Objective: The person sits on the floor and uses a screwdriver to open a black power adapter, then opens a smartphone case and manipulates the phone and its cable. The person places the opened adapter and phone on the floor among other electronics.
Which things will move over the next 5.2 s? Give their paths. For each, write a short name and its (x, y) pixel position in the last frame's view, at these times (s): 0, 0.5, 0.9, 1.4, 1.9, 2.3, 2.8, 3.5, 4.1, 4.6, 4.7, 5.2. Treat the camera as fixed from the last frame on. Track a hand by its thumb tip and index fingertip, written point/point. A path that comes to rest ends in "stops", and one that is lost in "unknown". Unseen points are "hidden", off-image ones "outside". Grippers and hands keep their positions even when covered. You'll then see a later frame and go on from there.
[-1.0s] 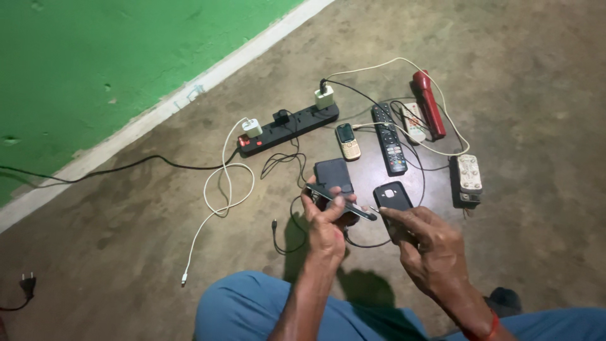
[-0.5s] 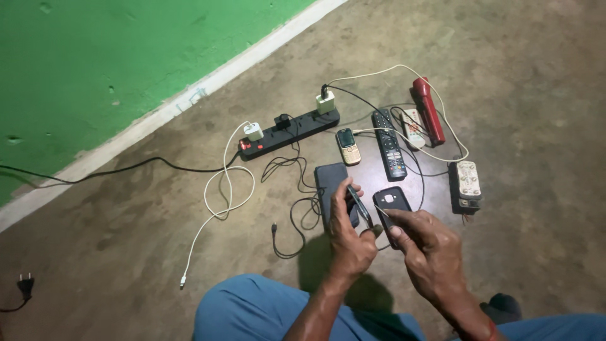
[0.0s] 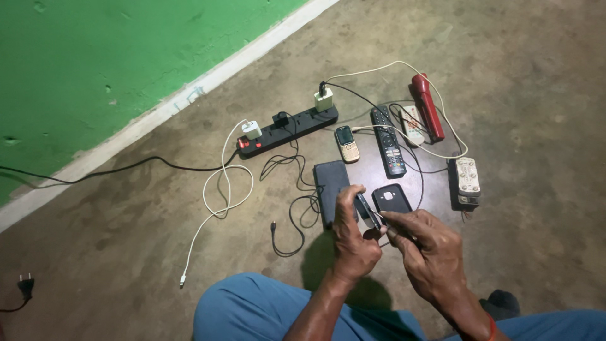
black smartphone: (368, 211) (367, 212) (368, 213) (369, 213) (372, 214) (388, 219) (383, 214) (358, 216) (350, 210) (344, 209) stops
small thin metal screwdriver: (379, 215) (376, 219) (379, 220) (381, 221) (388, 215) hidden hidden hidden (370, 219) (371, 220) (370, 222) (374, 226)
left hand: (382, 224)/(360, 188) (372, 221)/(357, 187) (370, 221)/(360, 189) (374, 221)/(359, 189) (375, 226)/(362, 190) (390, 227)/(373, 193) (356, 212)/(344, 203) (345, 204)/(346, 198) (341, 200)/(343, 199) (343, 202)/(321, 186) (343, 203)/(319, 186) (348, 206)/(317, 183)
right hand: (396, 231)/(386, 213) (400, 237)/(384, 215) (398, 238)/(387, 218) (396, 238)/(388, 217) (388, 235)/(394, 216) (382, 234)/(394, 218) (399, 229)/(401, 216) (385, 234)/(380, 211) (386, 234)/(380, 218) (389, 238)/(379, 222) (388, 239)/(378, 225) (389, 238)/(382, 227)

